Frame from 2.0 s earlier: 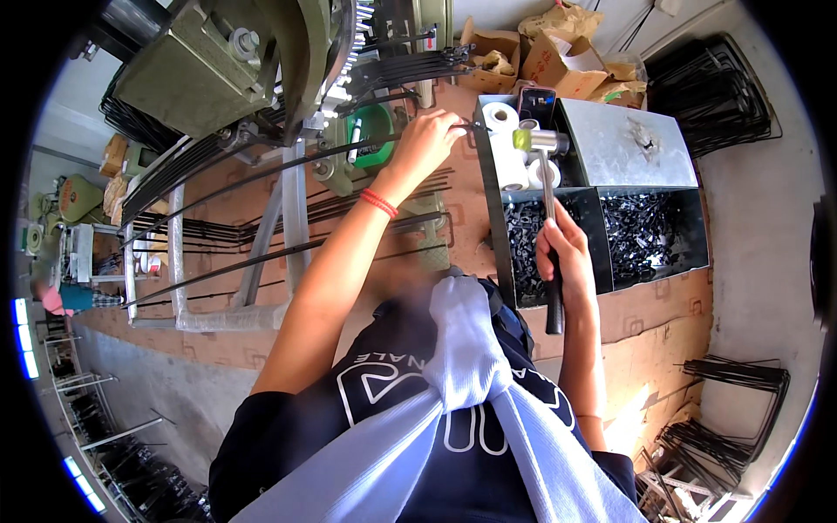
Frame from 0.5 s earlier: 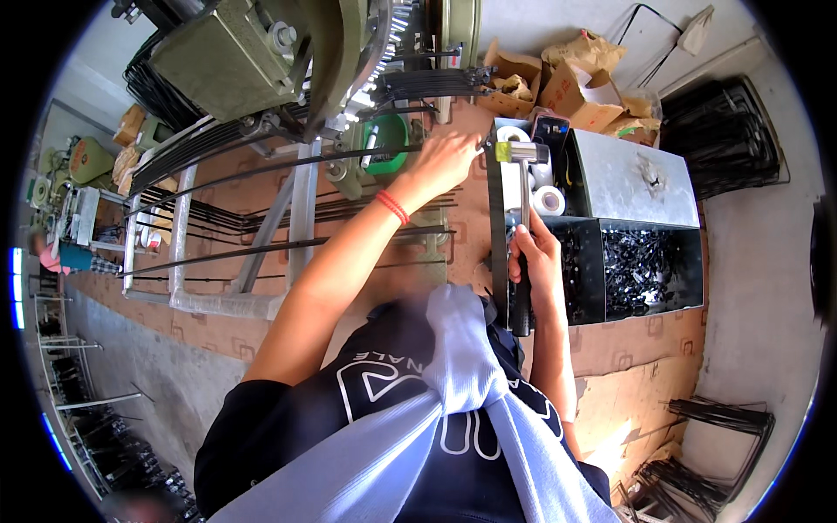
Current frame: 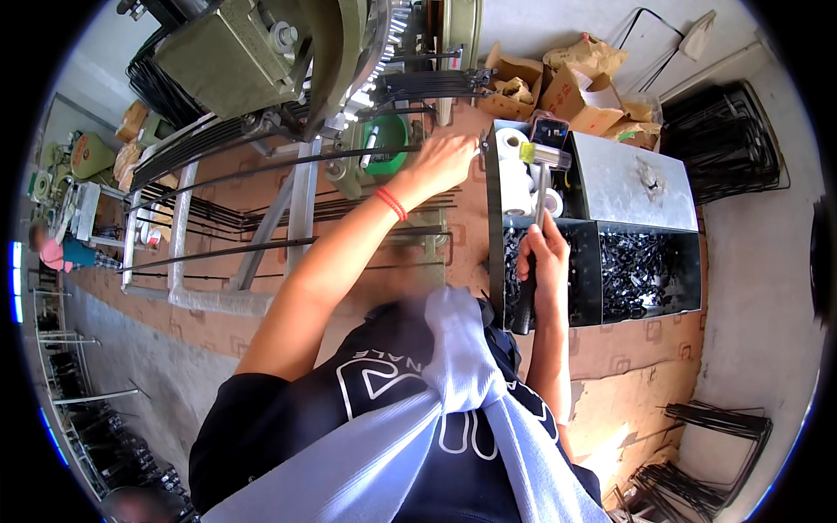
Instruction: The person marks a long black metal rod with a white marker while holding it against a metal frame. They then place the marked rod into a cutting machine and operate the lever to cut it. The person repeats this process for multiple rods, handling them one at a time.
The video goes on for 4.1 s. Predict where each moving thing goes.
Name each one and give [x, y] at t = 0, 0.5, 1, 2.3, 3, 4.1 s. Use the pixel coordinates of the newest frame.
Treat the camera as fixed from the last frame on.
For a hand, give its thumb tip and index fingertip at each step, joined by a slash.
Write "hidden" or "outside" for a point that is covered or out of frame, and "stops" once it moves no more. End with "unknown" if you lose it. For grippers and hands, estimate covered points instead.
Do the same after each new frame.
mallet with yellow-green tip and black grip: [538, 229] [530, 237] [534, 228] [545, 287] [506, 280] [506, 280]
long black metal rod: [301, 160] [305, 157] [301, 157] [306, 158] [295, 143] [295, 143]
left hand: [467, 151]/[466, 146] [483, 151]/[475, 140] [450, 152]/[443, 144] [461, 162]/[458, 141] [545, 302]/[550, 301] [353, 232]/[357, 215]
right hand: [531, 228]/[533, 205] [524, 232]/[525, 207] [524, 225]/[527, 201] [543, 294]/[544, 267] [599, 267]/[605, 273] [400, 240]/[392, 251]

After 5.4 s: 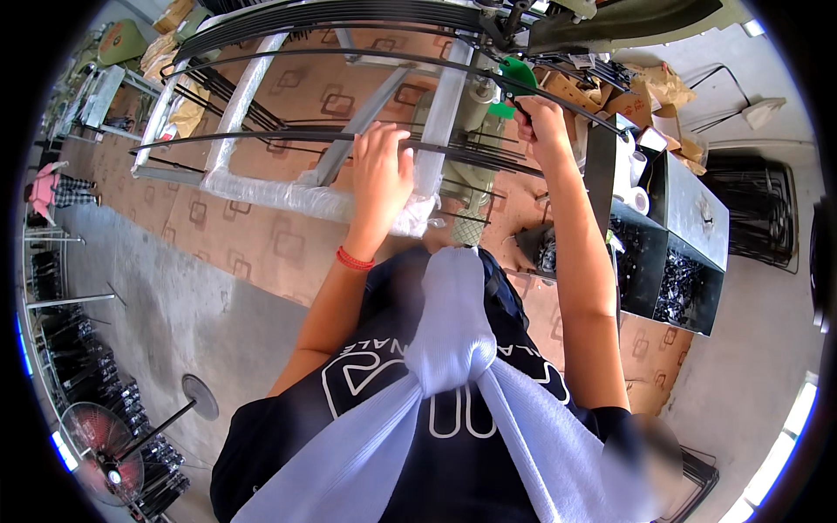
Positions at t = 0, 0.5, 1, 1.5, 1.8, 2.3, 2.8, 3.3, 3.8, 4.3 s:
long black metal rod: [392, 55] [392, 55] [392, 55] [392, 55] [392, 55] [385, 29] hidden hidden hidden hidden
long black metal rod: [333, 136] [328, 136] [318, 128] [318, 128] [318, 128] [318, 128] [328, 132] [374, 61] [382, 49] [388, 52]
short black plastic link: [522, 111] [519, 113] [527, 107] [552, 96] [558, 85] hidden hidden hidden hidden hidden
left hand: [407, 151]/[405, 135] [401, 150]/[398, 126] [376, 158]/[365, 122] [343, 131]/[351, 89] [317, 48]/[318, 44] [316, 31]/[317, 29] [284, 145]/[282, 143] [335, 74]/[339, 63] [340, 61]/[345, 51] [331, 62]/[337, 52]
right hand: [520, 98]/[510, 103] [519, 101]/[510, 107] [529, 96]/[517, 101] [560, 91]/[545, 80] [564, 82]/[546, 72] [582, 67]/[571, 57] [545, 188]/[546, 171] [602, 115]/[605, 110] [604, 106]/[607, 100] [597, 104]/[601, 99]

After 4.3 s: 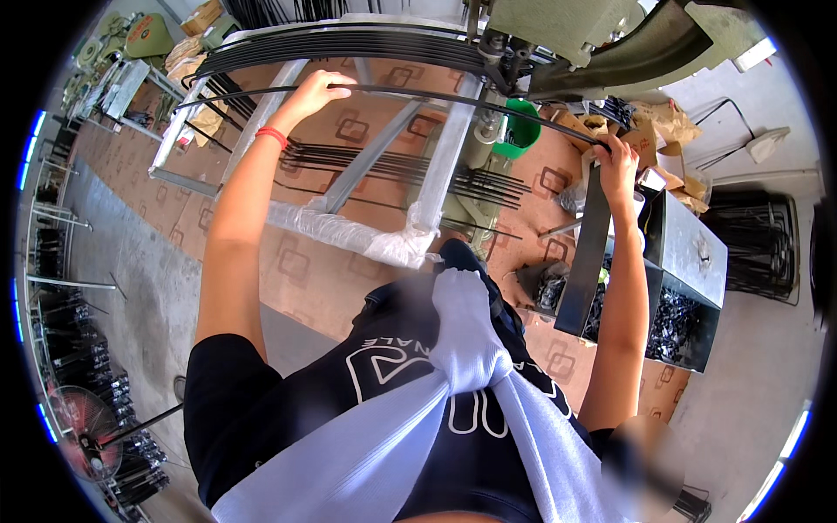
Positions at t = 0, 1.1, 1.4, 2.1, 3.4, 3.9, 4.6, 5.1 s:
long black metal rod: [399, 92] [395, 98] [398, 93] [413, 99] [504, 117] [504, 117] [504, 117] [478, 112]
small black plastic end clip: hidden hidden hidden hidden hidden [652, 268] [633, 186] [608, 160]
left hand: [347, 93]/[353, 84] [342, 100]/[347, 91] [341, 95]/[347, 85] [342, 102]/[346, 94] [623, 253]/[629, 252] [642, 275]/[647, 262] [618, 192]/[617, 191] [593, 161]/[595, 151]
right hand: [596, 146]/[600, 141] [587, 152]/[591, 146] [592, 143]/[594, 136] [577, 155]/[579, 150] [630, 299]/[630, 291] [656, 267]/[656, 262] [627, 187]/[624, 182] [611, 167]/[614, 165]

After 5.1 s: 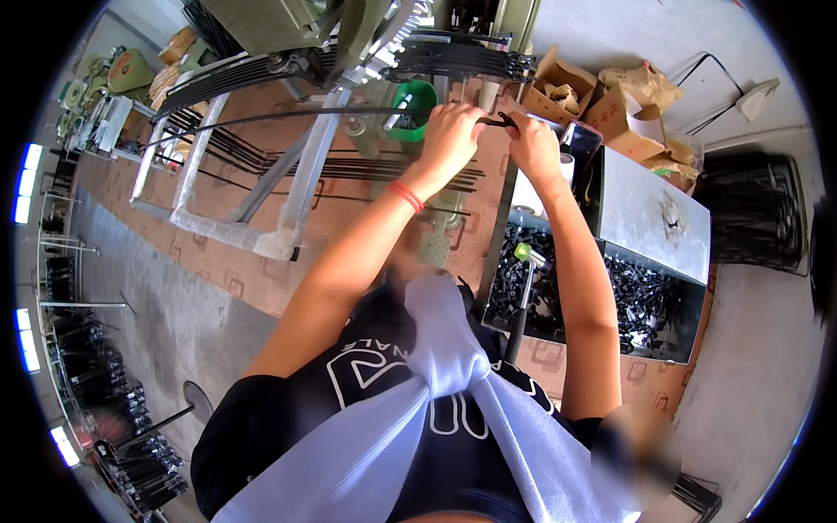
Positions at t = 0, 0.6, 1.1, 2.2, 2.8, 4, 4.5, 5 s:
mallet with yellow-green tip and black grip: [523, 303] [523, 308] [551, 287] [519, 216] [560, 259] [517, 299] stops
left hand: [483, 126]/[484, 115] [502, 128]/[498, 123] [505, 129]/[503, 124] [470, 121]/[464, 120] [471, 122]/[468, 116] [502, 126]/[498, 119] [495, 130]/[496, 116] [526, 246]/[535, 235]
right hand: [510, 129]/[515, 126] [519, 304]/[540, 307] [565, 288]/[559, 266] [525, 209]/[533, 187] [563, 252]/[569, 229] [591, 312]/[596, 312] [620, 314]/[619, 317] [541, 258]/[522, 256]

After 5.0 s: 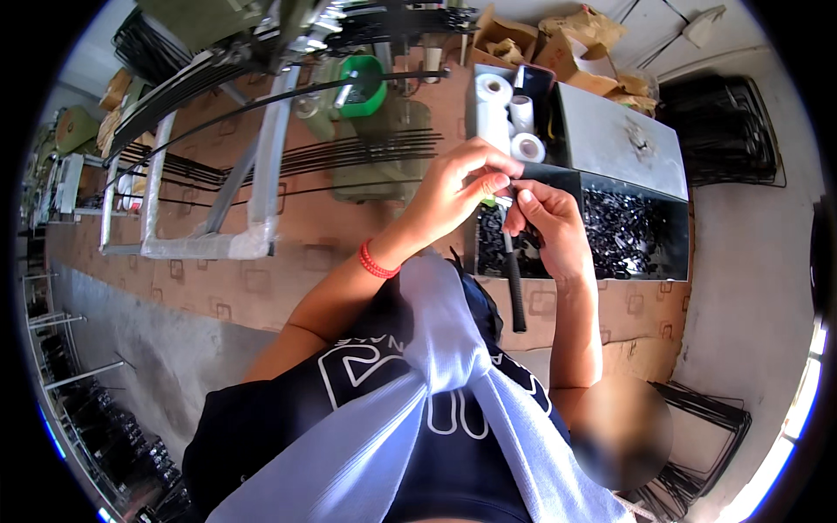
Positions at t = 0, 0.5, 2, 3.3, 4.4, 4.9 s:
small black plastic end clip: [442, 73] [442, 73] [442, 73] [437, 54] stops
short black plastic link: [515, 194] [298, 175] [363, 97] [373, 77] [372, 80] [373, 83]
left hand: [505, 179]/[510, 167] [272, 160]/[279, 157] [219, 158]/[212, 142] [179, 139]/[177, 142] [197, 130]/[191, 129] [194, 132]/[190, 130]
right hand: [522, 189]/[502, 193] [309, 173]/[322, 169] [352, 100]/[355, 115] [366, 79]/[363, 82] [366, 85]/[372, 95] [367, 88]/[370, 93]

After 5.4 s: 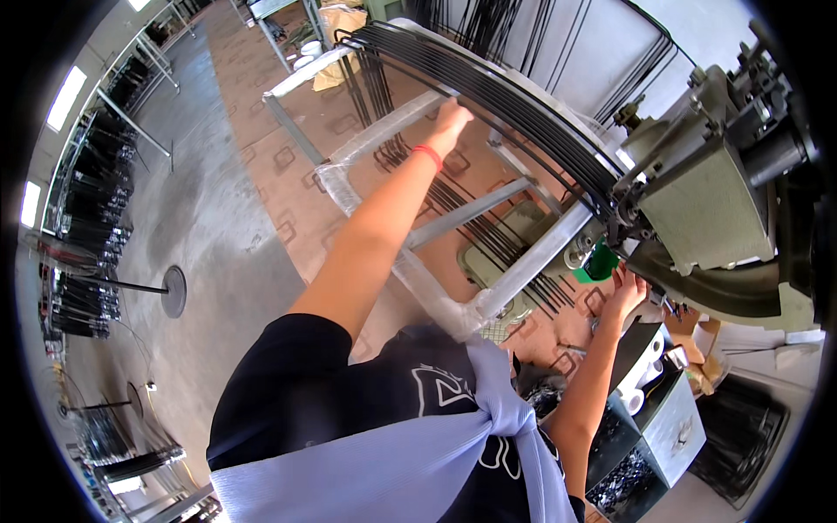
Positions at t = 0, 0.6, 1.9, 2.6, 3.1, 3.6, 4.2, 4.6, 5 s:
left hand: [471, 114]/[468, 104] [500, 164]/[504, 148] [497, 279]/[487, 267] [478, 281]/[492, 276] outside unknown
right hand: [632, 266]/[632, 262] [621, 288]/[616, 282] [503, 396]/[494, 389] [500, 455]/[492, 437] unknown

